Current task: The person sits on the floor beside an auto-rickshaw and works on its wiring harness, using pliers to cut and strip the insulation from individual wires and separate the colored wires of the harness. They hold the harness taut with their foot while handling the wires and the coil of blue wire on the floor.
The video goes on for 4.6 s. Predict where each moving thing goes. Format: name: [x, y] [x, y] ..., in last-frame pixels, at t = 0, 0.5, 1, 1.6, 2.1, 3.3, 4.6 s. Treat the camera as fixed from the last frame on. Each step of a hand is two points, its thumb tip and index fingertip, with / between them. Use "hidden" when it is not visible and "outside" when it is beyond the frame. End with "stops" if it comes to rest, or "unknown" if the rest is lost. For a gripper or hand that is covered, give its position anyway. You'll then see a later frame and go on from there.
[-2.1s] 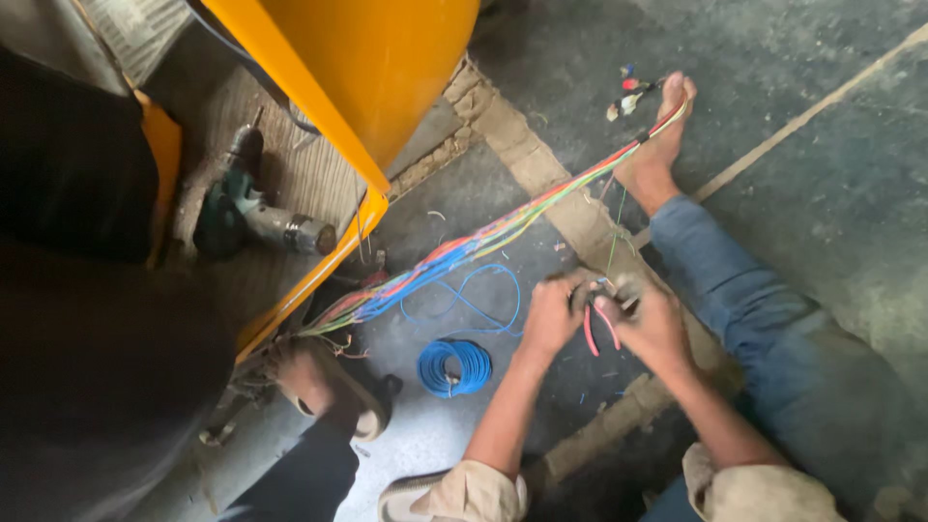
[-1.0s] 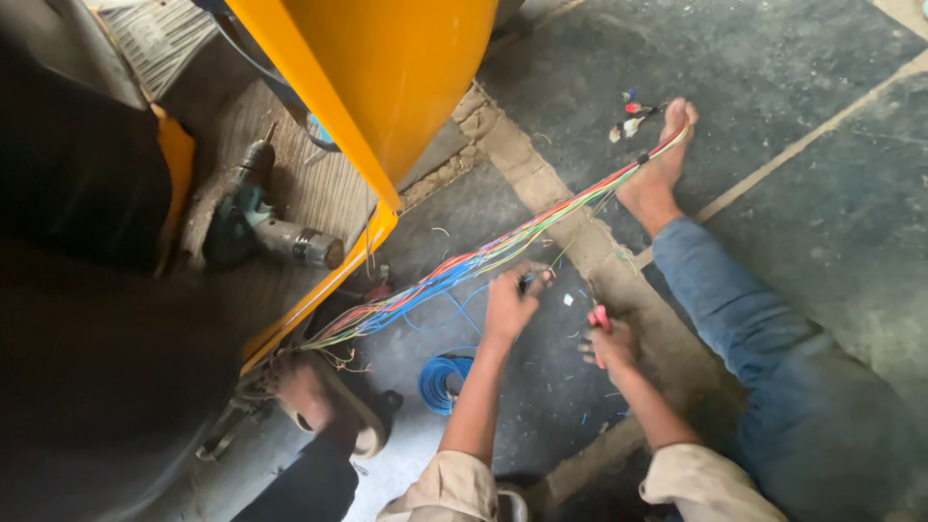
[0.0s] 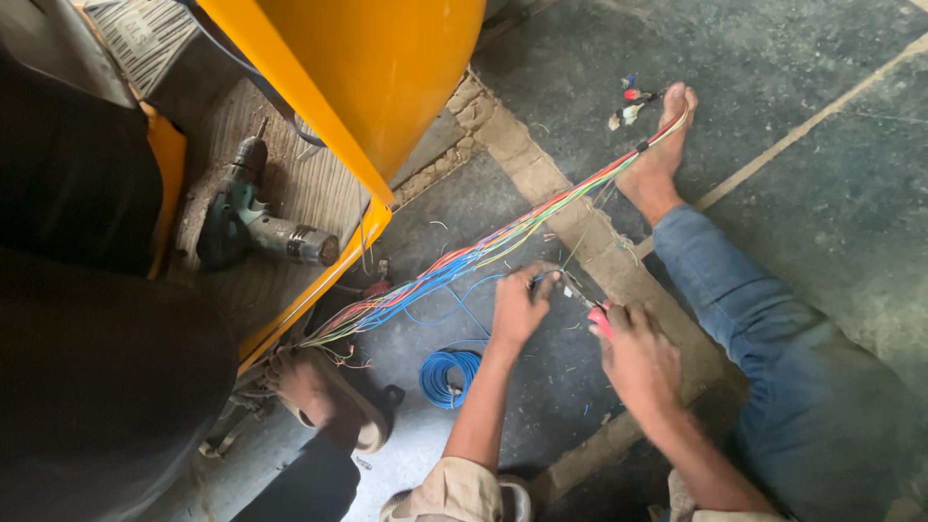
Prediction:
red-handled pliers: [593, 310] [595, 314] [598, 334] [595, 344] [591, 361] stops
left hand: [552, 278]/[553, 268] [558, 280]/[561, 268] [569, 294]/[573, 276] [549, 288]/[543, 292] [411, 300]/[407, 296] [340, 346]/[345, 346] [372, 325]/[378, 317]
right hand: [652, 304]/[647, 292] [602, 344]/[621, 324] [610, 330]/[592, 341] [578, 345]/[590, 356] [490, 338]/[491, 333] [439, 329]/[445, 321] [357, 337]/[364, 328]

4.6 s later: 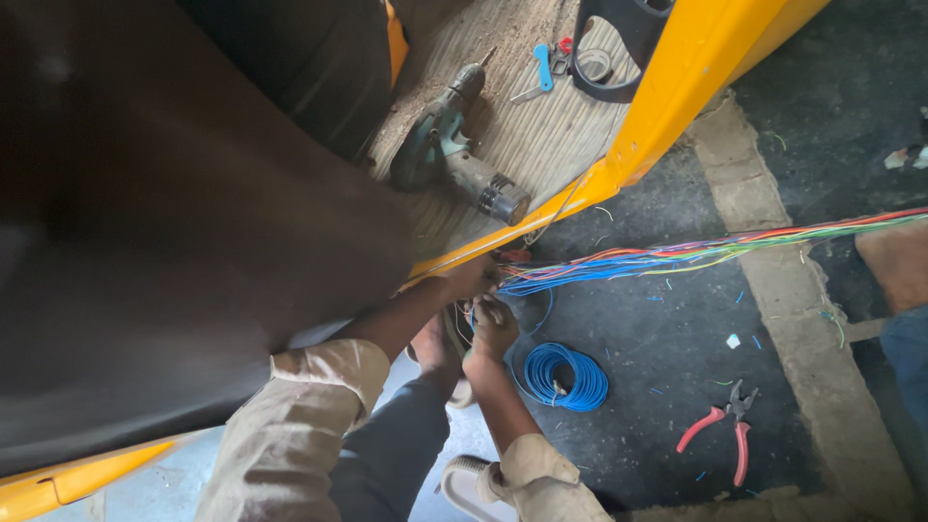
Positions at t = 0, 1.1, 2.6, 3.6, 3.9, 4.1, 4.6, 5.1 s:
red-handled pliers: [728, 425] [682, 406] [515, 397] [783, 357] [744, 371] [743, 371] [720, 382] [716, 414]
left hand: [492, 286]/[500, 281] [482, 287]/[491, 281] [549, 308]/[558, 296] [716, 336]/[720, 331] [692, 349]/[699, 343] [684, 352]/[685, 342] [676, 363]/[679, 367] [661, 378]/[667, 388]
right hand: [476, 293]/[485, 287] [670, 385]/[679, 382] [525, 394]/[514, 393] [775, 374]/[781, 331] [751, 394]/[750, 348] [747, 389]/[747, 346] [726, 396]/[728, 361] [712, 410]/[698, 416]

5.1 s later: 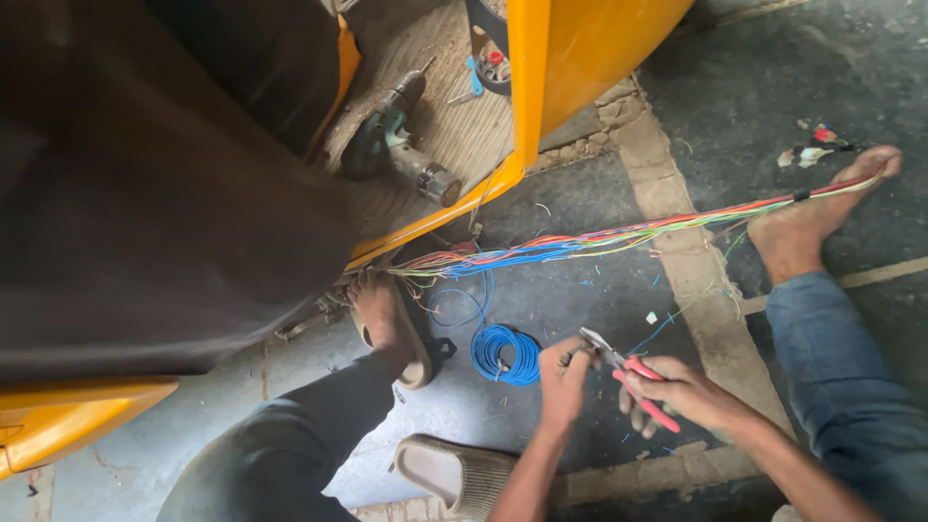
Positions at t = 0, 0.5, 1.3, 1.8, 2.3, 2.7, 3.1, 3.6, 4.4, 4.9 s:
red-handled pliers: [631, 376] [609, 416] [591, 425] stops
left hand: [588, 350]/[595, 360] [499, 314]/[506, 308] [471, 308]/[469, 303] [463, 305]/[460, 298] [464, 306]/[464, 303] [465, 305]/[462, 298] [465, 305]/[464, 298] [471, 303]/[472, 296] [466, 303]/[461, 294] [464, 302]/[462, 296]
right hand: [633, 378]/[624, 385] [608, 424]/[616, 412] [465, 302]/[457, 288] [463, 301]/[449, 291] [458, 308]/[454, 300] [458, 293]/[458, 279] [475, 297]/[461, 288] [466, 298]/[470, 289] [469, 302]/[469, 291] [463, 293]/[468, 307]

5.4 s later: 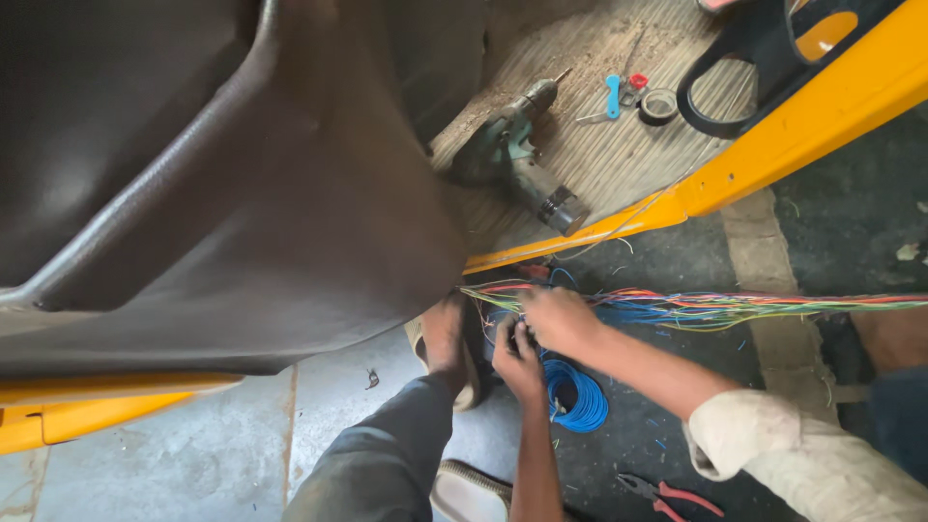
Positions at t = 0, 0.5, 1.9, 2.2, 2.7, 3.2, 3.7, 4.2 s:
red-handled pliers: [663, 496] [639, 486] [572, 335] [562, 331] [558, 339] [637, 430] [647, 516] [727, 470]
left hand: [519, 326]/[516, 318] [520, 326]/[520, 322] [525, 325]/[525, 322] [525, 326]/[525, 323] [524, 324]/[524, 320] [518, 316]/[525, 314] [510, 349]/[501, 341] [682, 445]/[679, 434]
right hand: [532, 319]/[531, 306] [630, 488]/[627, 438] [591, 356]/[589, 330] [589, 350]/[578, 320] [576, 353]/[571, 322] [634, 438]/[626, 437] [642, 494]/[627, 500] [696, 463]/[696, 463]

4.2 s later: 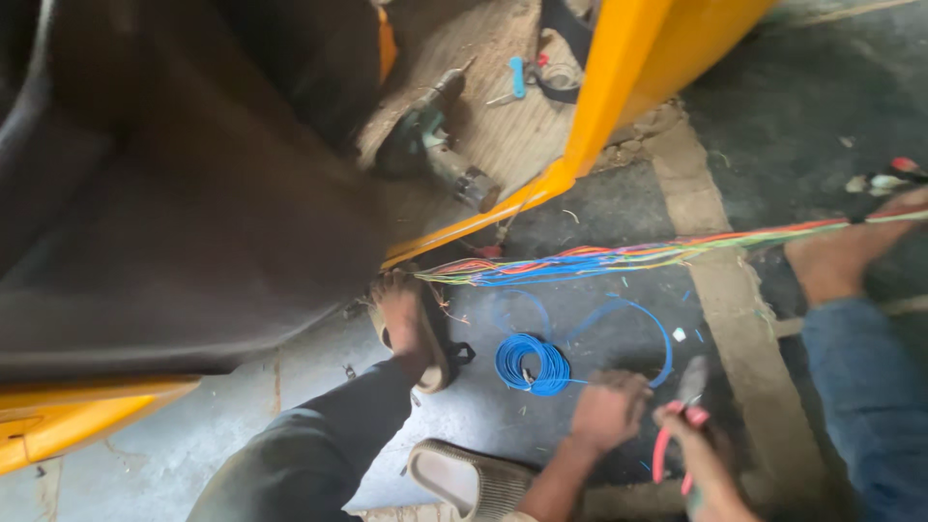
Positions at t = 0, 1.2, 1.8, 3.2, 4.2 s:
red-handled pliers: [684, 415] [640, 420] hidden [756, 381] [687, 394]
coil of blue wire: [532, 364] [545, 377] [544, 381] stops
left hand: [645, 398]/[642, 387] [581, 342]/[560, 373] [431, 258]/[452, 266] [670, 386]/[673, 401] [614, 315]/[626, 311]
right hand: [667, 414]/[668, 414] [645, 386]/[661, 375] [811, 207]/outside [704, 381]/[713, 386] [647, 396]/[653, 388]

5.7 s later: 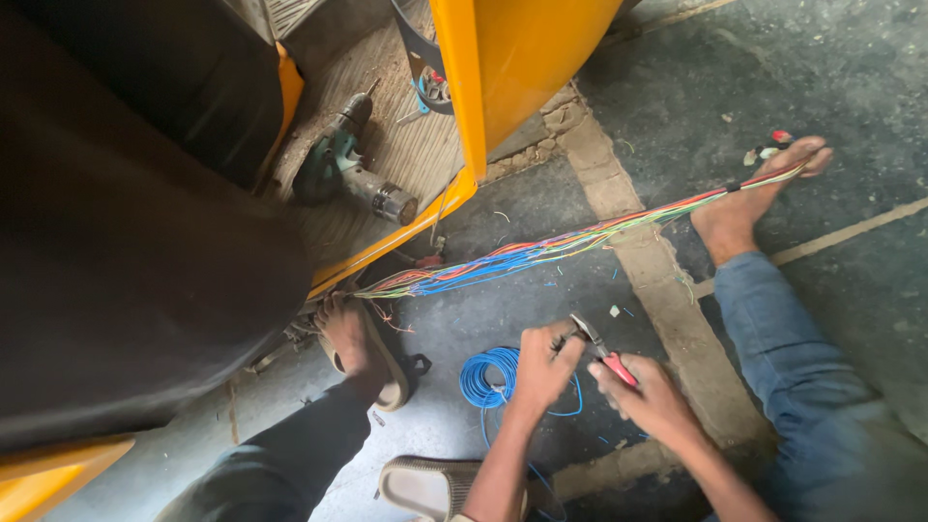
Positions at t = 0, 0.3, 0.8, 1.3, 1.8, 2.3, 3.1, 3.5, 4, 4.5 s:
red-handled pliers: [608, 358] [614, 372] [587, 364] [568, 405] stops
left hand: [576, 339]/[575, 340] [575, 340]/[579, 355] [562, 329]/[556, 338] [558, 339]/[555, 340] [563, 332]/[560, 338] [600, 319]/[596, 314] [676, 323]/[682, 316] [683, 318]/[687, 308] [675, 323]/[689, 312] [673, 329]/[680, 320]
right hand: [593, 368]/[606, 385] [615, 365]/[607, 387] [574, 368]/[587, 386] [653, 228]/[662, 225] [673, 270]/[677, 260] [681, 309]/[698, 301] [677, 340]/[698, 333] [703, 335]/[702, 313] [698, 327]/[703, 312] [689, 330]/[682, 328]

